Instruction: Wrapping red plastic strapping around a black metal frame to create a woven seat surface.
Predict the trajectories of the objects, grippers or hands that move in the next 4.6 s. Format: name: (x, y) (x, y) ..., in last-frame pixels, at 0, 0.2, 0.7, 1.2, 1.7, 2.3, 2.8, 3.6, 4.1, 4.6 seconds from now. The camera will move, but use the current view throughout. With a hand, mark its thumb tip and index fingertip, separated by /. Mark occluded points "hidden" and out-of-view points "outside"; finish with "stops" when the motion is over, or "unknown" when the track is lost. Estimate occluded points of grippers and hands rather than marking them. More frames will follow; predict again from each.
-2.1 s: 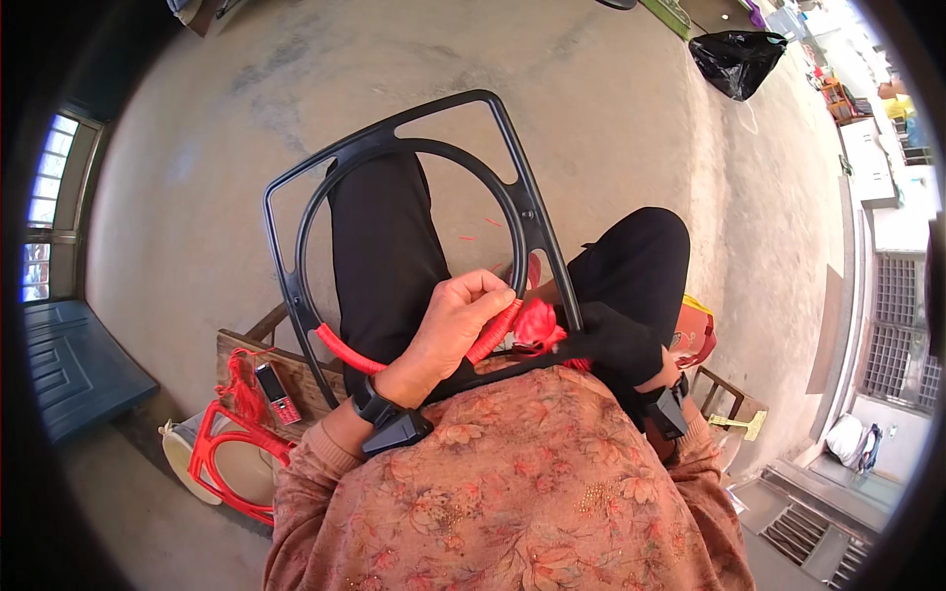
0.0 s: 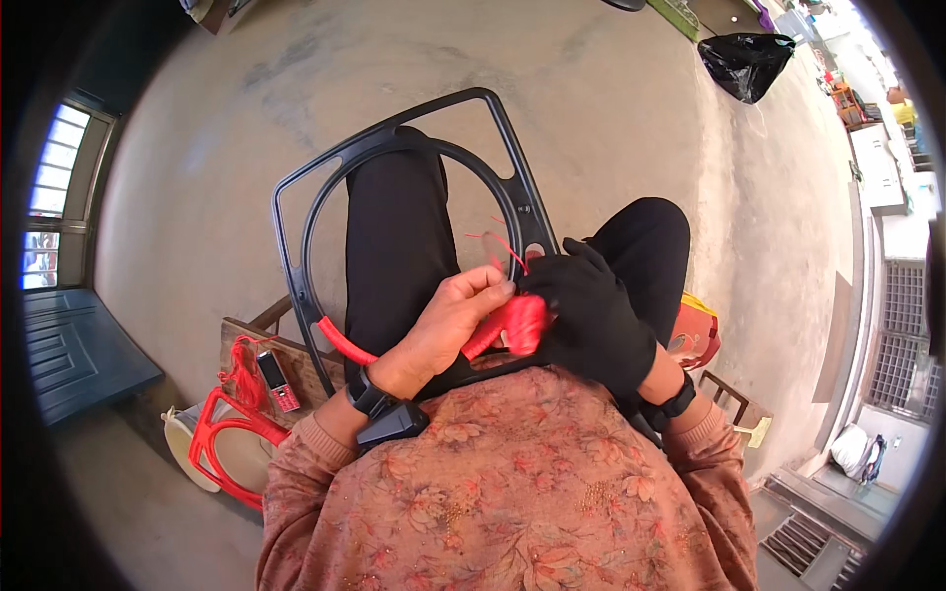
black metal seat frame: (414, 247) (424, 245) (464, 239) (481, 239) (448, 239) (449, 239) (453, 243) (451, 244) stops
bundle of red plastic strapping: (525, 322) (660, 313) (711, 285) (643, 301) (538, 321) (693, 329) (577, 184) (527, 324) (707, 334) (535, 207)
left hand: (511, 282)/(510, 297) (513, 286)/(517, 302) (532, 279)/(535, 288) (551, 291)/(553, 294) (538, 284)/(539, 295) (530, 284)/(529, 300) (516, 290)/(515, 292) (515, 285)/(517, 294) (526, 288)/(526, 301) (531, 293)/(530, 291)
right hand: (545, 332)/(534, 282) (677, 304)/(661, 273) (727, 258)/(704, 245) (558, 252)/(554, 237) (569, 323)/(561, 288) (717, 318)/(704, 299) (595, 216)/(601, 174) (549, 329)/(552, 309) (680, 328)/(683, 312) (580, 231)/(569, 191)

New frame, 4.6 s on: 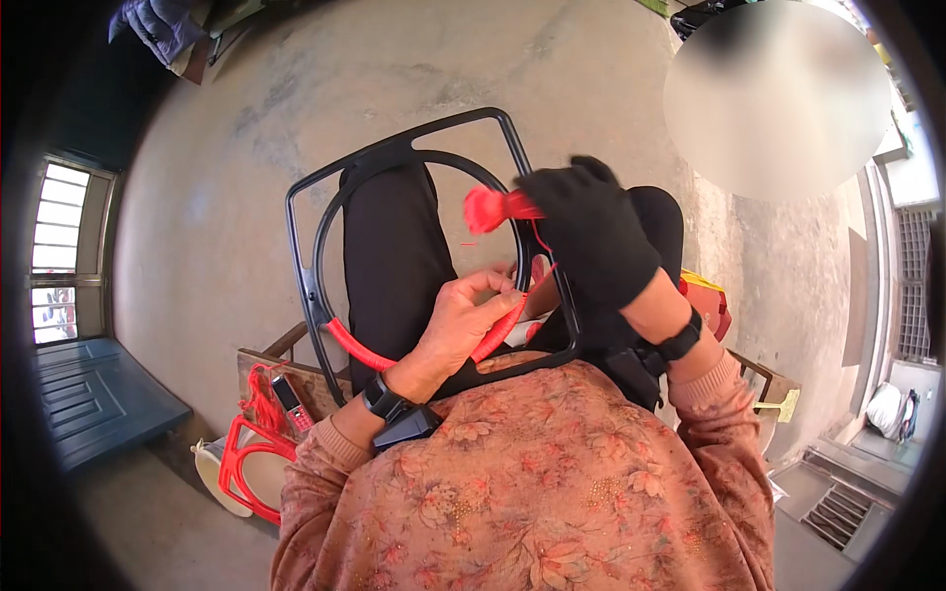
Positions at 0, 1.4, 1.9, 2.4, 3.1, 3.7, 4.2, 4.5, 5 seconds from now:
bundle of red plastic strapping: (500, 207) (685, 299) (741, 264) (499, 203) (646, 321) (743, 261) (487, 204) (495, 245) (509, 320)
right hand: (549, 223)/(530, 186) (709, 297)/(689, 274) (742, 255)/(739, 244) (502, 259)/(473, 240) (663, 310)/(651, 266) (750, 242)/(741, 230) (505, 278)/(490, 262) (506, 271)/(494, 263) (544, 324)/(527, 287)

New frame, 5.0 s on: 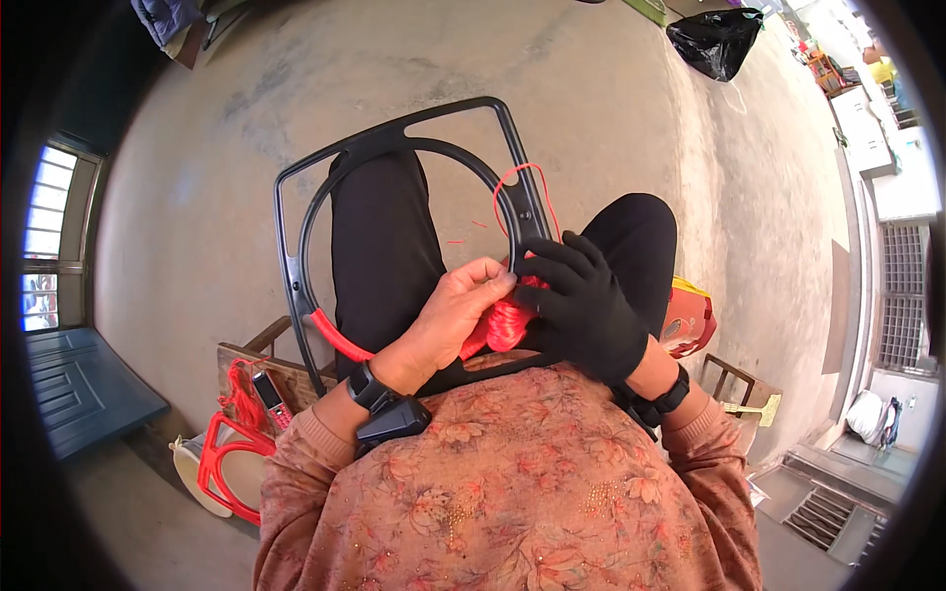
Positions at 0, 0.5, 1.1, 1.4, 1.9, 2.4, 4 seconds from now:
bundle of red plastic strapping: (506, 318) (767, 312) (536, 196) (473, 219) (542, 315) (755, 294) (765, 300)
right hand: (540, 323)/(525, 284) (763, 294)/(752, 280) (586, 217)/(577, 180) (495, 255)/(473, 234) (562, 334)/(557, 280) (766, 277)/(749, 265) (736, 294)/(741, 271)

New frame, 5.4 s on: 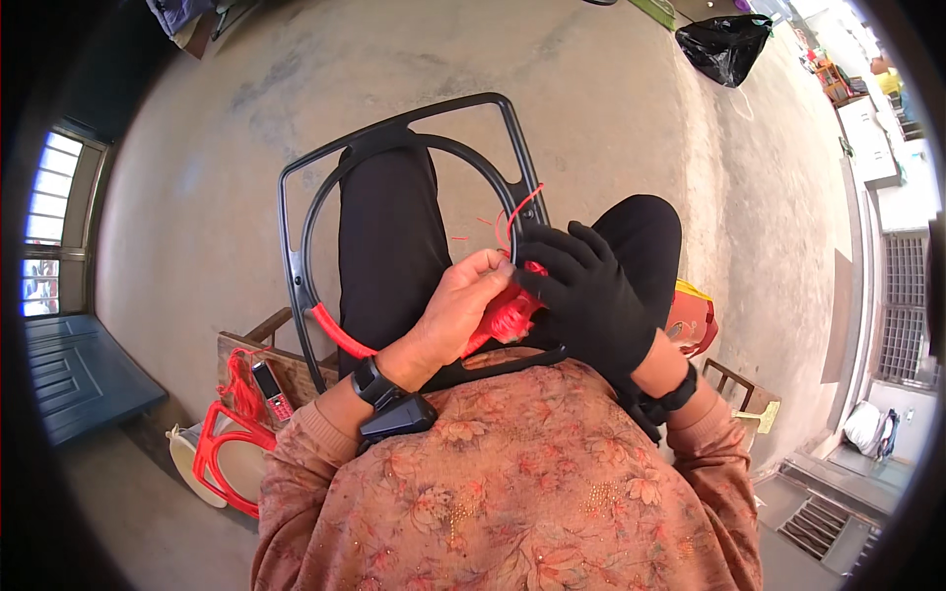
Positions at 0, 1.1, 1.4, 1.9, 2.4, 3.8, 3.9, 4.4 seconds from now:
bundle of red plastic strapping: (511, 310) (631, 173) (477, 199) (522, 317) (753, 296) (658, 320) (686, 310) (743, 284)
right hand: (543, 315)/(520, 272) (642, 212)/(647, 160) (493, 249)/(483, 238) (539, 329)/(527, 281) (761, 278)/(753, 266) (680, 301)/(663, 276) (704, 298)/(684, 276) (759, 263)/(746, 254)

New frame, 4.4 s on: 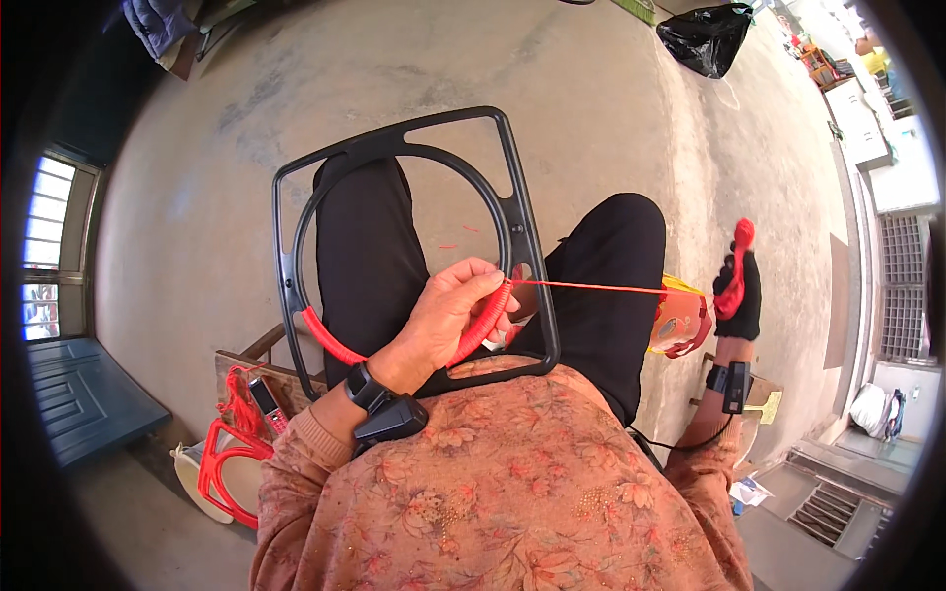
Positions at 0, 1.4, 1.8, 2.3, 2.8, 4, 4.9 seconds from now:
bundle of red plastic strapping: (733, 275) (742, 296) (694, 220) (460, 228) (538, 303) (451, 223) (722, 284)
right hand: (748, 252)/(735, 243) (735, 274)/(720, 251) (703, 203)/(694, 183) (486, 254)/(460, 231) (545, 321)/(536, 274) (478, 249)/(457, 234) (733, 254)/(706, 238)

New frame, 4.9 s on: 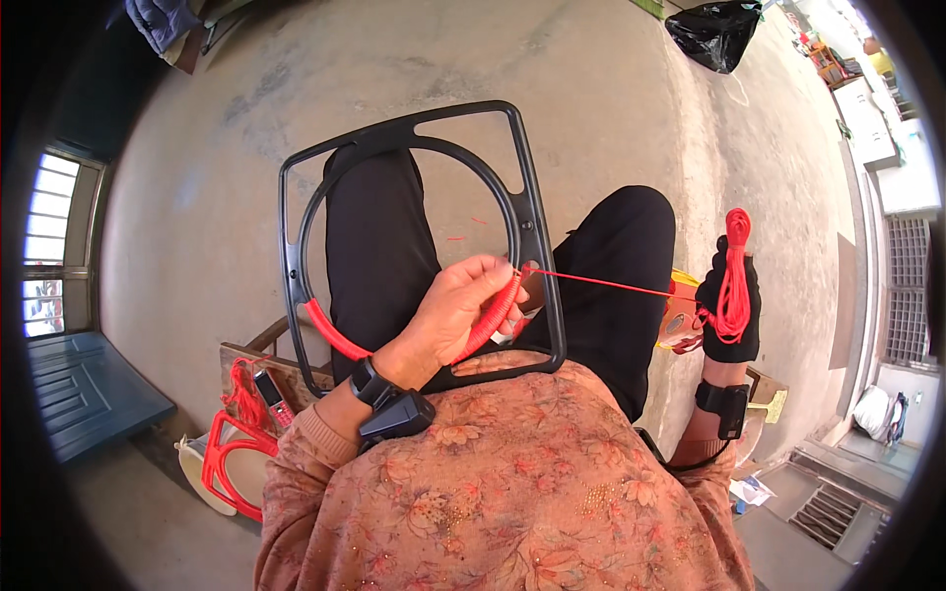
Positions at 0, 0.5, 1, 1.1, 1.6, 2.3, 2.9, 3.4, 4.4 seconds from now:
bundle of red plastic strapping: (732, 281) (474, 204) (511, 309) (508, 309) (716, 297) (455, 209) (564, 290) (669, 305) (518, 287)
right hand: (743, 250)/(716, 233) (520, 198)/(494, 168) (545, 302)/(523, 264) (538, 312)/(522, 275) (729, 265)/(704, 256) (479, 236)/(460, 223) (585, 290)/(572, 265) (693, 280)/(682, 257) (543, 263)/(516, 228)

